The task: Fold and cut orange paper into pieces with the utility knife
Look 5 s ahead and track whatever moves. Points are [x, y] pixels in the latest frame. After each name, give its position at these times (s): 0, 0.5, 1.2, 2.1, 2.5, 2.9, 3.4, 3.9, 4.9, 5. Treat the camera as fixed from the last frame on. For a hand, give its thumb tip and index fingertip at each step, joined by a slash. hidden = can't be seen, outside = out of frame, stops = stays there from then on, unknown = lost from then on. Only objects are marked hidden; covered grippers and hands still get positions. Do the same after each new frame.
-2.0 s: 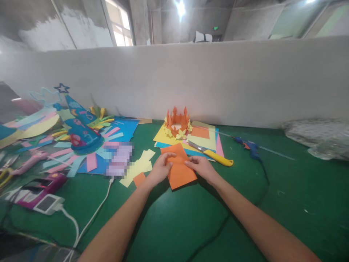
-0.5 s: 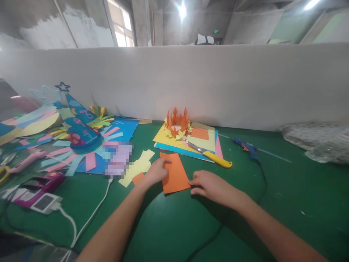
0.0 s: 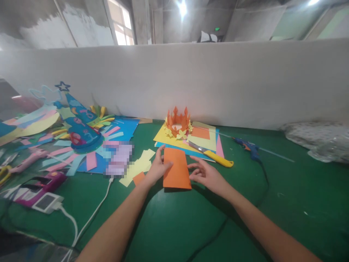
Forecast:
folded orange paper sheet: [177, 169] [181, 164] [182, 164] [181, 161] [183, 163] [183, 166] [176, 172] stops
left hand: [174, 162]/[165, 146] [172, 155]/[173, 157] [174, 158]/[172, 162] [171, 153]/[173, 154] [174, 155]/[175, 155] [172, 159]/[170, 155] [169, 166]/[170, 164] stops
right hand: [190, 177]/[189, 158] [193, 166]/[190, 163] [195, 162]/[195, 168] [191, 160]/[185, 158] [186, 162]/[183, 162] [185, 163]/[183, 161] [178, 180]/[170, 172] [178, 181]/[169, 175] stops

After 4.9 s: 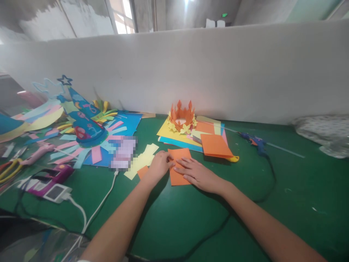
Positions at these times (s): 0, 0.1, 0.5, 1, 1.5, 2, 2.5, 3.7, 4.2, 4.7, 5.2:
folded orange paper sheet: [181, 167] [180, 166] [181, 167] [183, 167] [183, 164] [174, 163] [174, 165] [174, 166] [175, 167] stops
yellow utility knife: [234, 159] [234, 159] [234, 159] [234, 159] [234, 159] [215, 149] [218, 179] [211, 186] [212, 185] [210, 179] [203, 170]
left hand: [172, 163]/[172, 160] [172, 162]/[173, 160] [173, 162]/[177, 166] [185, 174]/[182, 162] [184, 175]/[199, 176] [191, 189]/[187, 163] [184, 168]/[179, 172] [188, 170]/[183, 162] [188, 170]/[180, 156] [188, 170]/[177, 153] [187, 169]/[176, 152]
right hand: [184, 175]/[173, 170] [184, 175]/[173, 170] [184, 177]/[183, 161] [187, 183]/[187, 160] [218, 159]/[215, 161] [219, 155]/[215, 147] [228, 181]/[215, 175] [216, 192]/[203, 179] [219, 190]/[206, 179] [217, 184]/[204, 174] [207, 174]/[197, 166]

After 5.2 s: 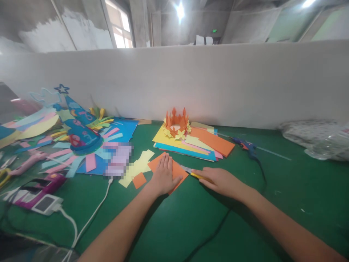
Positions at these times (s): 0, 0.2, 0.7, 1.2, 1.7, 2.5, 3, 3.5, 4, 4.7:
folded orange paper sheet: [172, 172] [172, 172] [172, 172] [172, 172] [173, 172] [169, 188] stops
folded orange paper sheet: [218, 143] [218, 143] [218, 143] [218, 143] [218, 143] [216, 140] [176, 160] [178, 165] stops
yellow utility knife: [196, 175] [191, 172] [183, 164] [181, 161] [210, 157] [215, 160] stops
left hand: [182, 175]/[171, 158] [182, 175]/[170, 158] [183, 176]/[170, 157] [183, 176]/[170, 157] [183, 176]/[174, 160] [172, 154]/[171, 155] [175, 156]/[171, 153] [174, 155]/[173, 153] [172, 155]/[172, 154] [171, 156]/[167, 149]
right hand: [201, 179]/[191, 171] [197, 175]/[187, 168] [186, 167]/[178, 160] [185, 166]/[178, 159] [213, 163]/[209, 153] [226, 139]/[225, 134] [188, 158]/[184, 153] [183, 159]/[180, 158] stops

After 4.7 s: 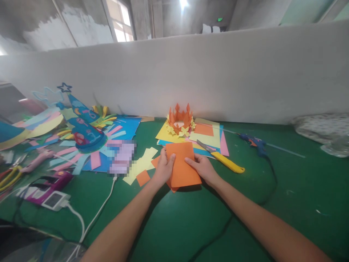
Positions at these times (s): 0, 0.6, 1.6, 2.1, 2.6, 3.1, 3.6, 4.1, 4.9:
folded orange paper sheet: [183, 165] [183, 164] [179, 171] [179, 171] [178, 167] [175, 169] stops
yellow utility knife: [221, 158] [221, 158] [221, 158] [221, 158] [221, 158] [215, 159] [216, 191] [218, 189] [215, 187]
left hand: [175, 153]/[171, 147] [179, 159]/[169, 144] [171, 167]/[174, 166] [171, 167]/[173, 164] [172, 161]/[173, 155] [171, 167]/[168, 163] [165, 158]/[169, 164] unknown
right hand: [185, 158]/[183, 157] [185, 157]/[184, 156] [182, 171]/[184, 160] [186, 182]/[184, 163] [205, 164]/[206, 154] [219, 163]/[213, 155] [227, 194]/[212, 186] [230, 193]/[215, 186] [226, 193]/[212, 185]

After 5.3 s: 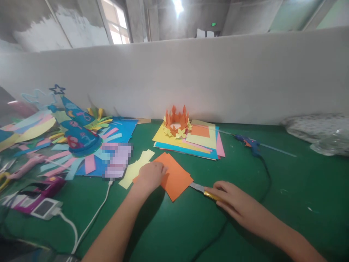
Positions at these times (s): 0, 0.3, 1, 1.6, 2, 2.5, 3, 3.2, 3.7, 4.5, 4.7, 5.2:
yellow utility knife: [208, 193] [206, 194] [207, 196] [207, 190] [200, 180] [203, 176] [194, 174] [190, 170] [186, 162] [232, 152] [234, 154] [238, 158]
left hand: [166, 167]/[163, 174] [181, 173]/[177, 166] [187, 181]/[174, 160] stops
right hand: [218, 200]/[203, 189] [216, 202]/[202, 195] [217, 204]/[201, 194] [218, 196]/[202, 188] [207, 184]/[194, 178] [213, 181]/[200, 178] [198, 179]/[189, 174] [195, 174]/[186, 169] [195, 167]/[185, 162] [232, 155]/[230, 149] [213, 159]/[212, 147] [202, 154]/[196, 155]

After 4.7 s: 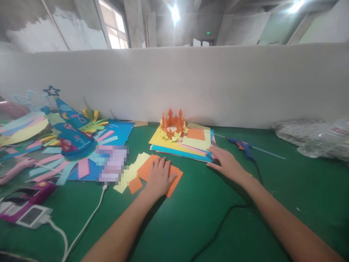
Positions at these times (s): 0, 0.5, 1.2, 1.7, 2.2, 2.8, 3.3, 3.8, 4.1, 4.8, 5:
left hand: [175, 172]/[170, 162] [175, 169]/[175, 164] [168, 152]/[172, 151] [173, 151]/[172, 153] [171, 148]/[172, 153] [168, 149]/[169, 149] [167, 150]/[167, 151] [165, 150]/[168, 151] stops
right hand: [208, 162]/[207, 150] [197, 157]/[191, 158] [191, 154]/[187, 154] [200, 150]/[199, 152] [197, 150]/[198, 151] [195, 153]/[195, 152] [195, 152]/[194, 155] [193, 153]/[193, 155] [194, 152]/[193, 153] [191, 155]/[192, 156] [191, 154]/[192, 156]

